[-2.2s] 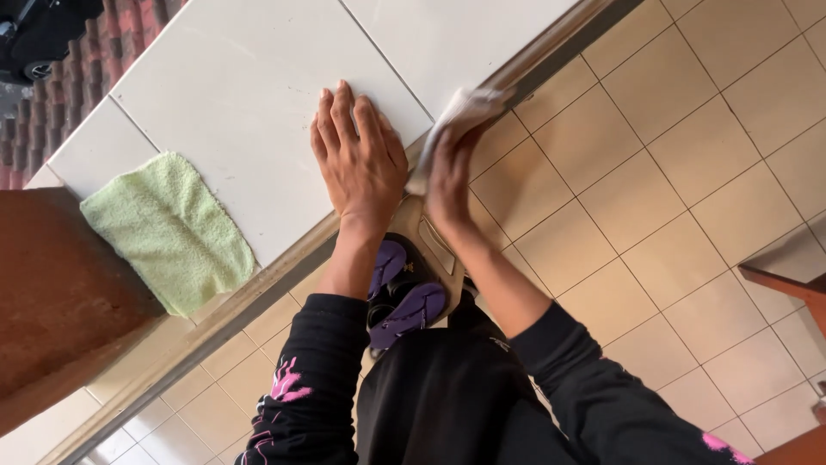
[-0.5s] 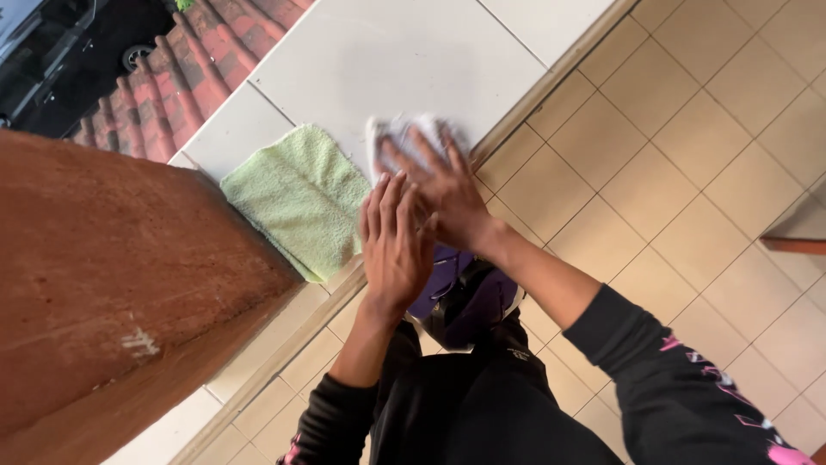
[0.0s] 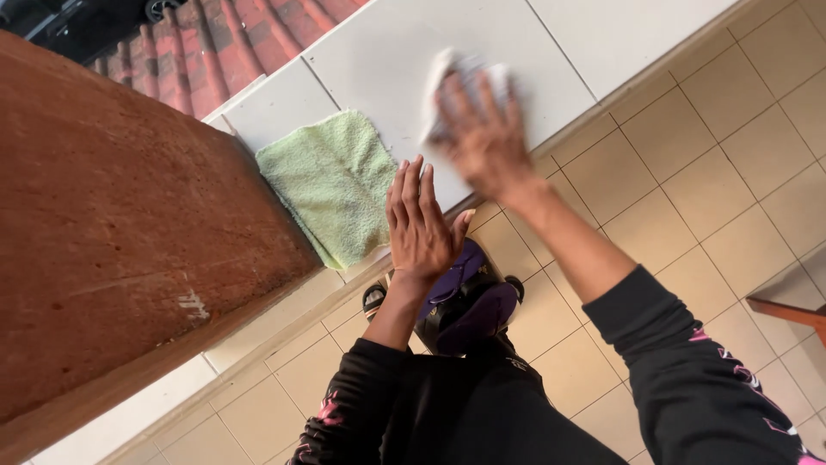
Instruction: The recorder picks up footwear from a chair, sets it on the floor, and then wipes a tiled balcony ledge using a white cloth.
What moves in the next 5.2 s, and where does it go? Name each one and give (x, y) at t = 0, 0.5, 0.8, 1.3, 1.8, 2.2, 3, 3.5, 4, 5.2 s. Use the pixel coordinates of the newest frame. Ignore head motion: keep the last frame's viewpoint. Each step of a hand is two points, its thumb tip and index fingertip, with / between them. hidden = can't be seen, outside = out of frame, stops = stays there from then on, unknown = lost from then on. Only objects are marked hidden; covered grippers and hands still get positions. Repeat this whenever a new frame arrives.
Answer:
white cloth: (465, 96) (491, 9) (358, 70) (289, 86) (506, 112) (575, 93) (512, 173) (465, 210) (309, 337) (270, 340)
left hand: (471, 209)/(428, 168) (481, 202)/(413, 157) (476, 195)/(397, 157) (480, 194)/(411, 160) (462, 189)/(421, 163) (457, 199)/(430, 169) (394, 347)/(395, 322) (292, 387)/(294, 376) (234, 406)/(235, 369) outside/(193, 417)
right hand: (431, 144)/(433, 91) (451, 39)/outside (352, 123)/(326, 87) (292, 122)/(270, 110) (468, 156)/(482, 111) (541, 120)/(565, 82) (498, 179)/(541, 164) (457, 220)/(482, 198) (279, 359)/(338, 322) (242, 362)/(260, 326)

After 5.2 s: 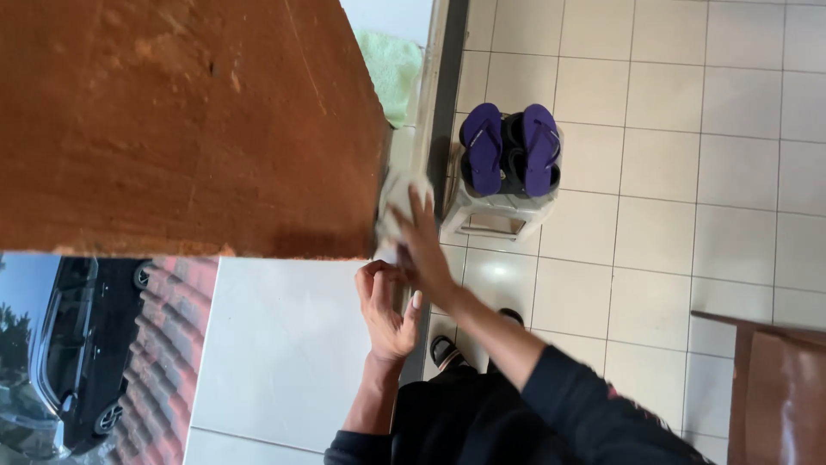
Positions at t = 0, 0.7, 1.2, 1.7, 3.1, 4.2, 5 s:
white cloth: (404, 207) (409, 217) (413, 193) (391, 328) (351, 332) (238, 307) (236, 444)
left hand: (425, 294)/(403, 272) (396, 346)/(372, 302) (385, 347)/(366, 305) (377, 356)/(364, 313) (393, 424)/(337, 378) (286, 364)/(227, 348) outside
right hand: (401, 239)/(390, 206) (397, 238)/(426, 203) (399, 198)/(413, 176) (366, 354)/(407, 305) (349, 385)/(321, 346) (238, 357)/(208, 328) outside

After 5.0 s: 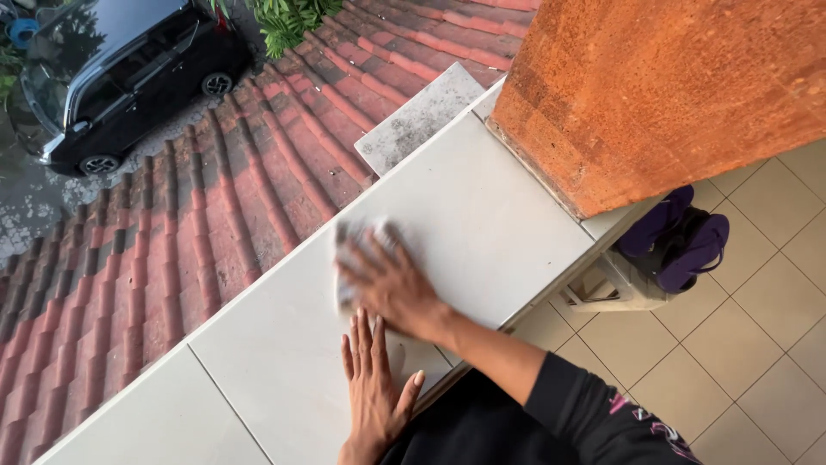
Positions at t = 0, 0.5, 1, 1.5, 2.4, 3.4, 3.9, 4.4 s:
white cloth: (368, 258) (459, 208) (515, 221) (489, 309) (579, 250) (442, 406) (486, 347) (452, 381)
left hand: (424, 370)/(380, 318) (429, 373)/(375, 314) (429, 374)/(388, 317) (448, 399)/(420, 331) (437, 382)/(420, 332) (436, 393)/(428, 345) (415, 409)/(430, 370) (400, 419)/(422, 382)
right hand: (356, 301)/(337, 261) (428, 244)/(433, 203) (475, 248)/(491, 207) (468, 355)/(465, 309) (564, 250)/(598, 247) (397, 423)/(454, 406) (464, 355)/(504, 344) (427, 385)/(475, 372)

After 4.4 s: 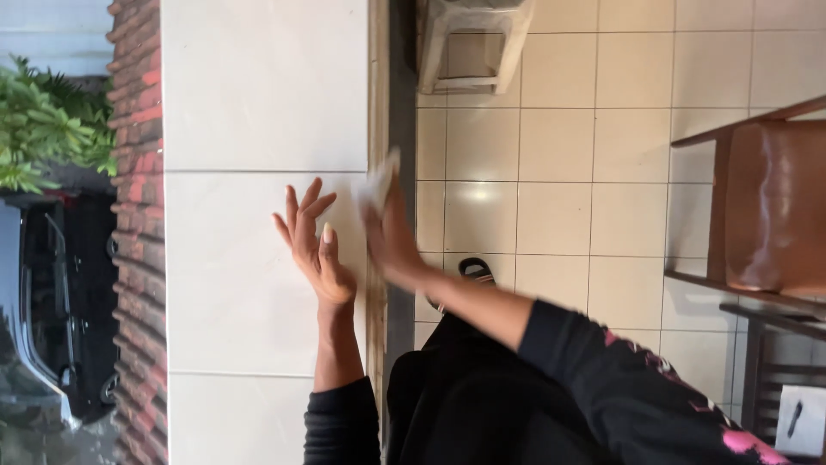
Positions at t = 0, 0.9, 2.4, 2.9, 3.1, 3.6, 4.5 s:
white cloth: (379, 183) (343, 156) (216, 321) (217, 207) (295, 338) (341, 214) (385, 373)
left hand: (325, 225)/(334, 194) (344, 417)/(317, 418) (312, 410)/(286, 418) (312, 412)/(286, 419) (310, 415)/(282, 417) (312, 411)/(287, 411) (308, 444)/(297, 407)
right hand: (363, 205)/(390, 159) (333, 202)/(315, 159) (244, 365)/(202, 345) (228, 251)/(194, 211) (332, 385)/(284, 367) (341, 257)/(322, 217) (376, 397)/(392, 347)

